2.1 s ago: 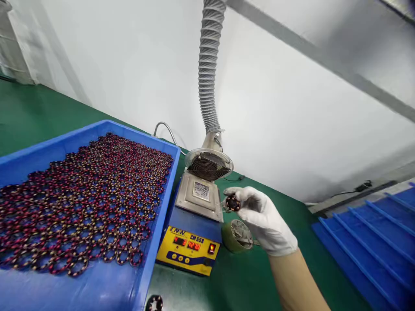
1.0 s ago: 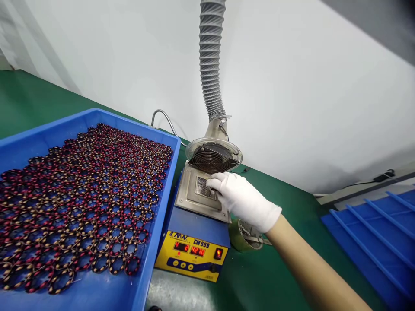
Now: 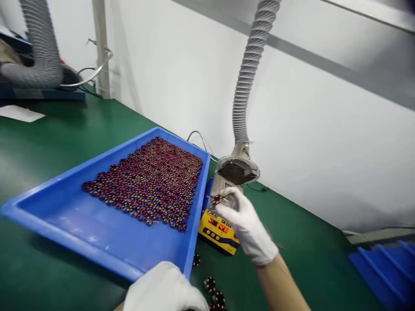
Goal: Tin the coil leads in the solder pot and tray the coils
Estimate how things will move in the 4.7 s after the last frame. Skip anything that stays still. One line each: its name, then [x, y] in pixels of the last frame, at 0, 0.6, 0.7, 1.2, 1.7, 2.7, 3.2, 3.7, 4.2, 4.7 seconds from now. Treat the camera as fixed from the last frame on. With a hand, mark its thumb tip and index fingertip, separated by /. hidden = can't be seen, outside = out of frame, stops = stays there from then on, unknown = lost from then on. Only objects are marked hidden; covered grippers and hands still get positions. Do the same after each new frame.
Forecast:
wound ring coil: [218, 200] [156, 225] stops
wound ring coil: hidden hidden hidden [230, 245] [329, 291] [298, 257] [302, 265] [292, 259] [285, 270] [291, 266]
right hand: [215, 207]/[217, 197] [180, 229]/[170, 224] [198, 245]/[186, 244] [219, 249]/[216, 236] outside/[329, 281] [298, 268]/[284, 240] [309, 260]/[290, 241] [308, 259]/[290, 239] [294, 265]/[278, 248] [293, 266]/[285, 250]

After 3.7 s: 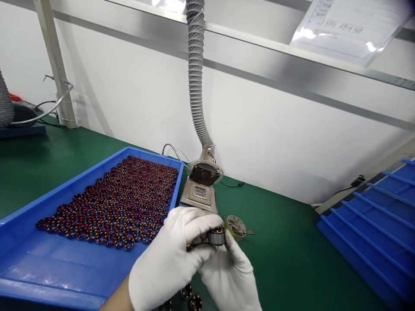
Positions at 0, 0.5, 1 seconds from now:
wound ring coil: [217, 236] [206, 246] [210, 241]
left hand: [207, 247]/[221, 222] [211, 235]/[214, 239] [198, 235]/[206, 241]
right hand: [225, 232]/[218, 220] [215, 240]/[210, 230] [214, 241]/[215, 231]

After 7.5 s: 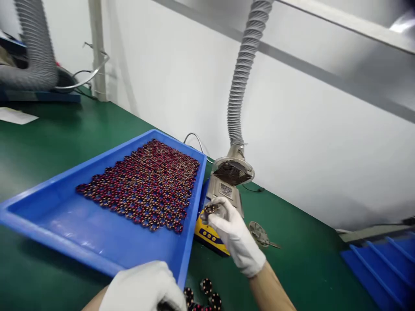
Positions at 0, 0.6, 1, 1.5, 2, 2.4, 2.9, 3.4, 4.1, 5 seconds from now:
wound ring coil: [211, 210] [160, 231] stops
wound ring coil: hidden hidden [206, 287] [304, 268] [304, 283] [288, 264] [283, 262] [292, 259] [286, 265] [287, 263]
left hand: outside outside outside [290, 266]/[304, 240] [296, 273]/[308, 271] [282, 264]/[300, 256] [262, 227]/[267, 229] [281, 270]/[283, 232] [274, 237]/[280, 248] [287, 269]/[302, 259]
right hand: [208, 214]/[211, 203] [174, 230]/[171, 229] [208, 289]/[204, 292] [325, 271]/[303, 247] [327, 278]/[317, 279] [303, 271]/[282, 242] [298, 273]/[279, 245] [311, 266]/[288, 244] [295, 269]/[275, 247] [291, 266]/[275, 242]

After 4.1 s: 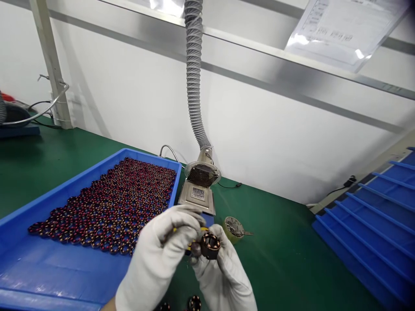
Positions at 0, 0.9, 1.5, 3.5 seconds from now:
left hand: [194, 225]/[200, 232] [212, 249]/[218, 237] [196, 231]/[195, 230] [207, 229]/[205, 215]
right hand: [217, 247]/[213, 234] [218, 246]/[213, 230] [212, 247]/[211, 235] [196, 250]/[203, 260]

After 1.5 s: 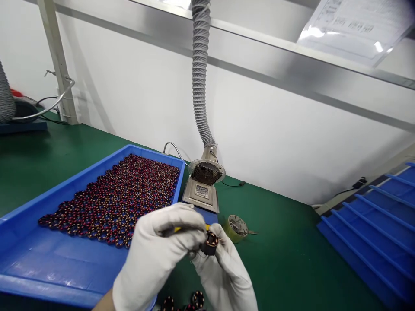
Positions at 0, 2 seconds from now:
left hand: [204, 229]/[204, 228] [215, 227]/[212, 213]
right hand: [219, 245]/[217, 233] [203, 248]/[210, 258]

